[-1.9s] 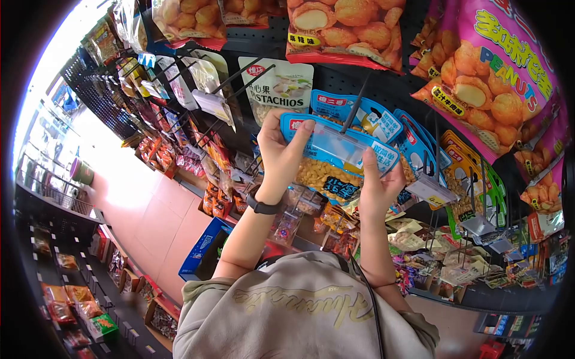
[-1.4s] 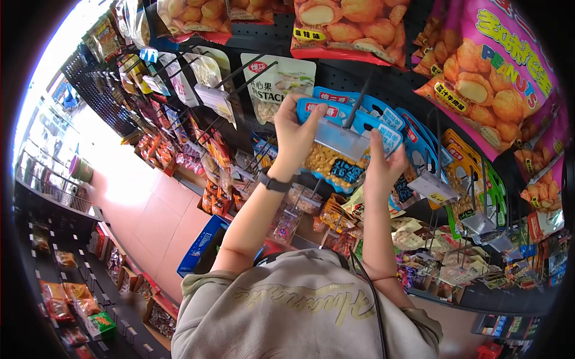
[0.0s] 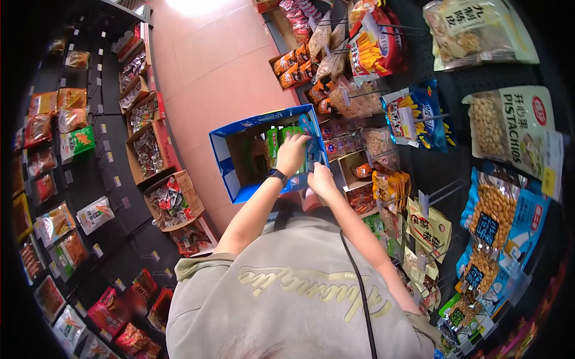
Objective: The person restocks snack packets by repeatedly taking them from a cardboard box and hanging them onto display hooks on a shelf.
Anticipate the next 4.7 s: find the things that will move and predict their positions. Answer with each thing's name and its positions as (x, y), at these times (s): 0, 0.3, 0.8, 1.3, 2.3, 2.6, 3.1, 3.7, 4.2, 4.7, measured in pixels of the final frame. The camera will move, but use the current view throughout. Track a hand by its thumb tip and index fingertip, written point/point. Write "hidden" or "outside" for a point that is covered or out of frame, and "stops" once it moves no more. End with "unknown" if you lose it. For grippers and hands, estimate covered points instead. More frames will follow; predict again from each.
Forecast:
blue peanut snack packet: (310, 145) (312, 145) (307, 145) (305, 145) (319, 144) (350, 168) (443, 220) (481, 239) (494, 223) (496, 222)
left hand: (303, 150)/(309, 138) (305, 134)/(304, 114) (294, 127)/(295, 124) (288, 127)/(289, 126) (310, 140)/(299, 110) (349, 157)/(354, 139) (466, 220)/(470, 213) (512, 254)/(515, 246) (520, 236)/(523, 227) (503, 220)/(515, 206)
right hand: (312, 173)/(316, 169) (311, 167)/(318, 160) (314, 165)/(314, 158) (320, 166)/(320, 162) (347, 168)/(348, 165) (404, 207)/(406, 205) (473, 262)/(473, 257) (500, 293)/(501, 288) (510, 276)/(509, 269) (454, 255)/(472, 279)

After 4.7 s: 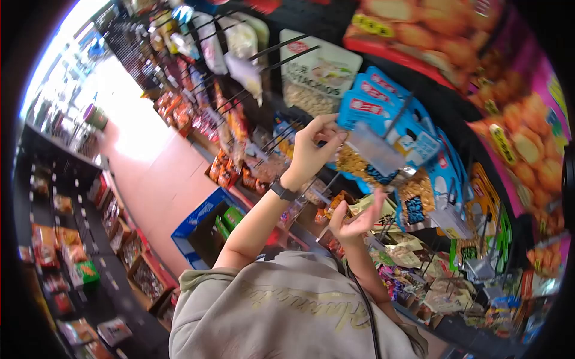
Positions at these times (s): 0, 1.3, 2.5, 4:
blue peanut snack packet: hidden (241, 216) (331, 196) (383, 136)
left hand: (341, 136)/(337, 117) (218, 206)/(215, 204) (310, 165)/(308, 162) (312, 127)/(314, 110)
right hand: (344, 203)/(372, 203) (244, 222)/(244, 212) (367, 190)/(364, 193) (316, 190)/(322, 185)

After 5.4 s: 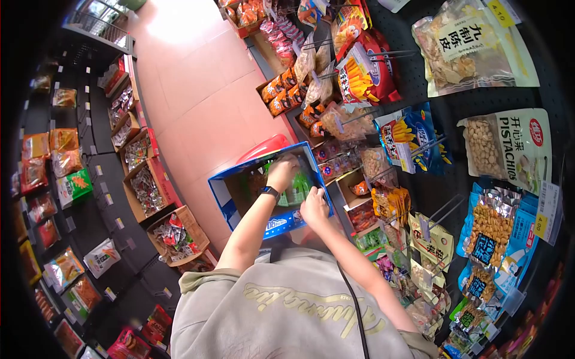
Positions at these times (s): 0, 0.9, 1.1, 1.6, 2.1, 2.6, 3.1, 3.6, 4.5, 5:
blue peanut snack packet: (308, 173) (324, 210) (370, 232) (453, 265) (478, 268) (483, 260) (494, 230) (495, 221) (500, 226) (500, 226)
left hand: (297, 168)/(297, 167) (310, 200)/(310, 200) (362, 214)/(357, 212) (478, 270)/(482, 260) (507, 278)/(510, 270) (513, 267)/(516, 257) (523, 240)/(525, 232) (453, 222)/(455, 213) (307, 169)/(302, 154) (296, 169)/(297, 163)
right hand: (307, 202)/(314, 193) (344, 227)/(347, 215) (382, 241)/(387, 227) (477, 284)/(477, 278) (498, 295)/(499, 289) (504, 291)/(504, 283) (513, 267)/(512, 258) (458, 245)/(475, 266) (304, 191)/(302, 184) (299, 194)/(304, 187)

